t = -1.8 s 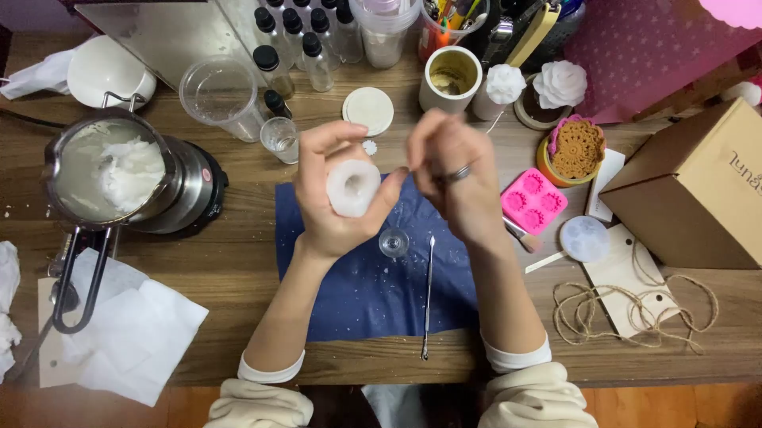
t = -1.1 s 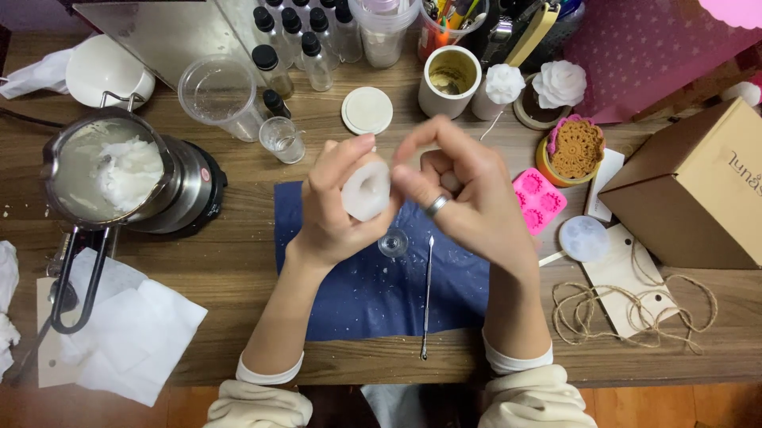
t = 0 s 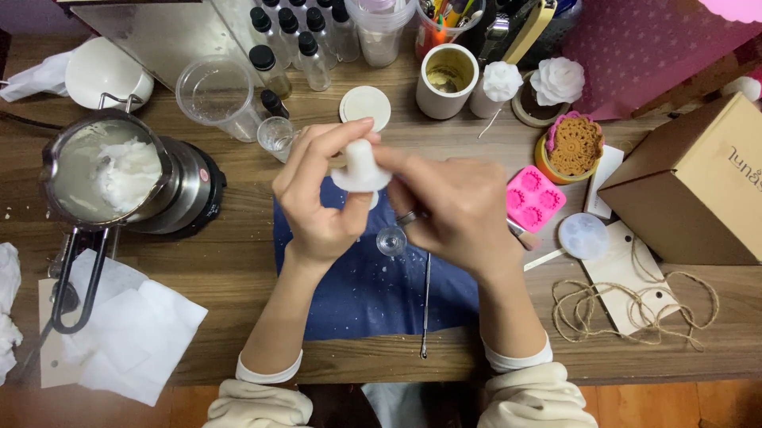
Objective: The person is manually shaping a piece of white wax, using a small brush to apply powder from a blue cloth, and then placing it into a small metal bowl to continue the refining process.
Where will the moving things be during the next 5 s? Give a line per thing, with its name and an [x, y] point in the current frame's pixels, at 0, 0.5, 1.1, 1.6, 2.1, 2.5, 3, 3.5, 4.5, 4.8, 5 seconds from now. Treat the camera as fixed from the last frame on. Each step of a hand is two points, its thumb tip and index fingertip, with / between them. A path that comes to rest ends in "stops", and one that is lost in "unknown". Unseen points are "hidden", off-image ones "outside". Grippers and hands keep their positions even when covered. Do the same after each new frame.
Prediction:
white silicone flanged mold: [361, 168] [359, 171] [349, 171] [388, 151] [379, 150] [362, 127] [398, 154] [360, 128] [355, 163] [354, 155] [346, 152]
small white wax ball: hidden hidden hidden hidden hidden hidden [488, 181] [462, 134] [440, 208] [446, 246] [446, 246]
left hand: [365, 170]/[368, 126] [368, 166]/[374, 143] [342, 152]/[382, 165] [363, 166]/[365, 88] [332, 155]/[391, 119] [288, 155]/[367, 111] [436, 241]/[392, 152] [394, 188]/[386, 141] [387, 186]/[357, 154] [387, 186]/[353, 141] [372, 171]/[348, 138]
right hand: [415, 184]/[371, 154] [402, 181]/[379, 178] [386, 180]/[364, 183] [434, 165]/[397, 143] [418, 147]/[392, 133] [411, 165]/[421, 111] [523, 130]/[444, 90] [489, 106]/[485, 92] [441, 186]/[426, 176] [421, 165]/[402, 167] [372, 184]/[367, 173]

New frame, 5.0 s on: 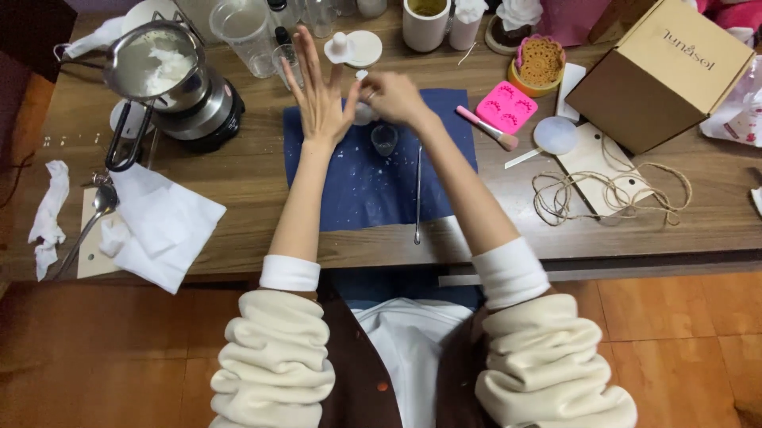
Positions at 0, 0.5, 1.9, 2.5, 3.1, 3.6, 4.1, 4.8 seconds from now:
white silicone flanged mold: [338, 48] [342, 45] [386, 138] [386, 138] [380, 114] [375, 91] [344, 8] [377, 41]
white silicone flanged mold: [363, 114] [363, 114] hidden hidden [417, 110] [406, 90] [357, 7] [383, 26]
left hand: [362, 77]/[339, 38] [355, 75]/[342, 33] [367, 78]/[369, 74] [388, 123]/[384, 121] [406, 132]/[391, 122] [375, 69]/[398, 75] outside [399, 25]/outside
right hand: [363, 94]/[358, 88] [364, 98]/[365, 99] [401, 67]/[399, 57] [416, 123]/[413, 111] [418, 110]/[435, 106] [411, 87]/[407, 86] [356, 28]/[362, 2] [392, 41]/[394, 41]

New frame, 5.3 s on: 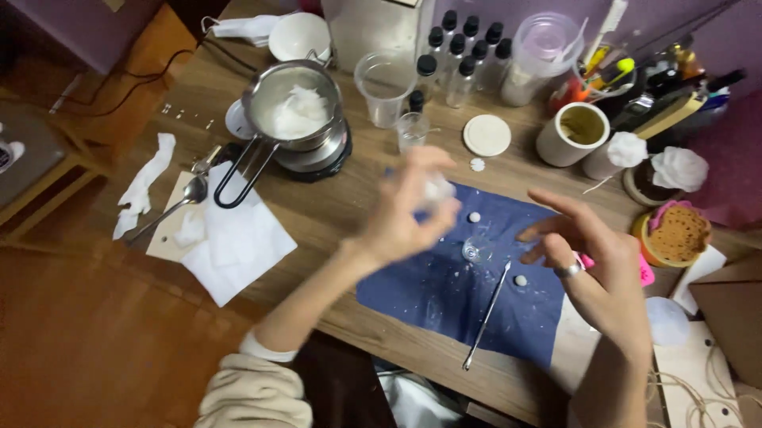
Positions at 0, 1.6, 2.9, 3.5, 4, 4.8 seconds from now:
white silicone flanged mold: [433, 193] [444, 226] [443, 230] [422, 207] [447, 224] [354, 234]
white silicone flanged mold: [441, 189] [446, 226] [447, 229] [428, 208] [452, 230] [368, 240]
left hand: [453, 200]/[449, 166] [456, 206]/[467, 212] [446, 206]/[459, 220] [408, 188]/[424, 185] [405, 184]/[449, 189] [371, 249]/[382, 225]
right hand: [544, 234]/[528, 200] outside [460, 196]/[464, 190] [308, 128]/[313, 96] [411, 226]/[416, 195] [504, 312]/[512, 314]

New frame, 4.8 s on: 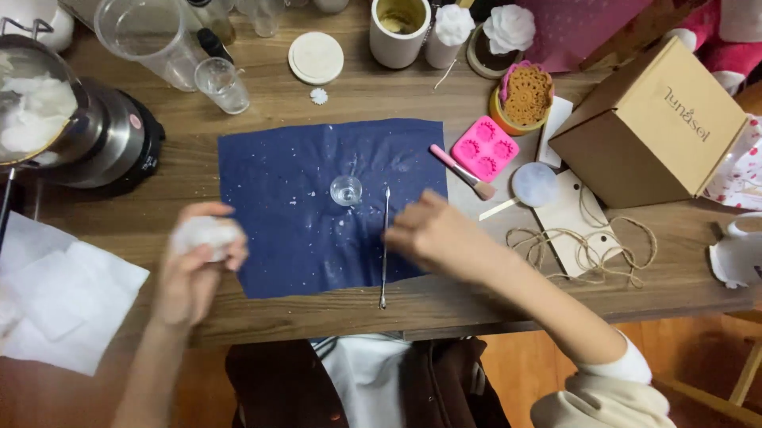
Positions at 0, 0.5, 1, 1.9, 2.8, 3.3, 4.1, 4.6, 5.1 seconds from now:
white silicone flanged mold: [196, 235] [131, 254] [113, 245] stops
white silicone flanged mold: [218, 234] [152, 240] [138, 235] stops
small clear cup: [345, 190] [345, 190] [345, 190] [327, 181] [261, 86] stops
thin metal sculpting tool: [385, 247] [391, 255] [379, 209] [370, 194] [315, 108] hidden hidden hidden hidden
left hand: [209, 248]/[224, 212] [156, 246]/[131, 239] [243, 261]/[221, 237] [222, 270]/[206, 250] [227, 270]/[220, 252] [228, 273]/[224, 253] [224, 272]/[221, 255] stops
right hand: [386, 247]/[395, 245] [376, 269]/[378, 274] [359, 232]/[374, 190] [343, 168]/[344, 183] [293, 92]/[272, 87] outside outside unknown

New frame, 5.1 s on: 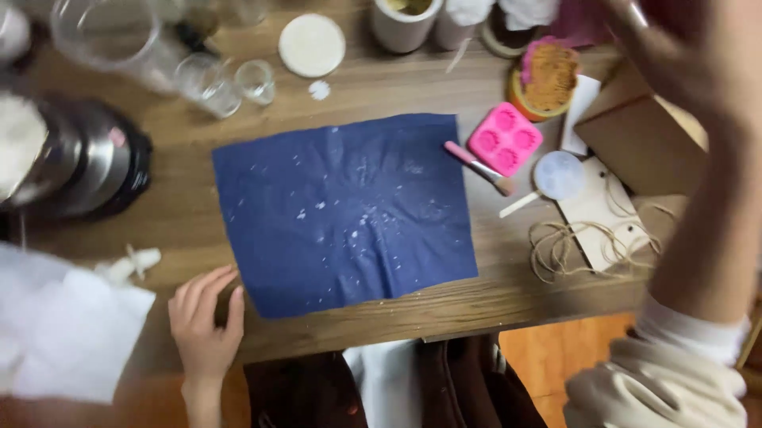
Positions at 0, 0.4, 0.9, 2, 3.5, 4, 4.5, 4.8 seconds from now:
thin metal sculpting tool: hidden [461, 216] [452, 233] [419, 231] outside hidden hidden hidden
pink-handled brush: [479, 168] [479, 168] [479, 168] [479, 168] [479, 168] [472, 150] [451, 162] [557, 142]
left hand: [239, 289]/[238, 276] [393, 287]/[383, 252] [370, 279]/[376, 280] [361, 266]/[372, 265] outside unknown

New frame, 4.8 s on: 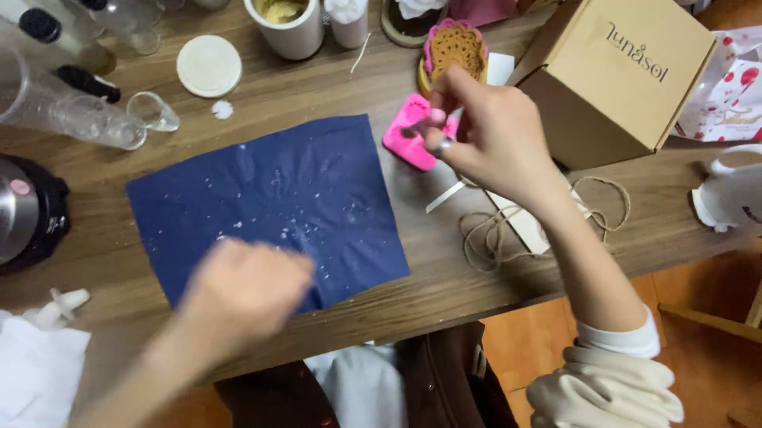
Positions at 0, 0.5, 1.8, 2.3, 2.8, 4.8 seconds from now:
pink-handled brush: [438, 128] [377, 182] [376, 173] [331, 202] [334, 220] [355, 249]
left hand: [301, 269]/[285, 293] [252, 325]/[259, 324] [204, 335]/[216, 331] [204, 350]/[219, 346] [210, 357]/[223, 353] unknown
right hand: [435, 133]/[443, 118] [370, 173]/[401, 169] [370, 169]/[391, 172] [313, 180]/[347, 209] [300, 216]/[323, 241] [335, 247]/[364, 257]

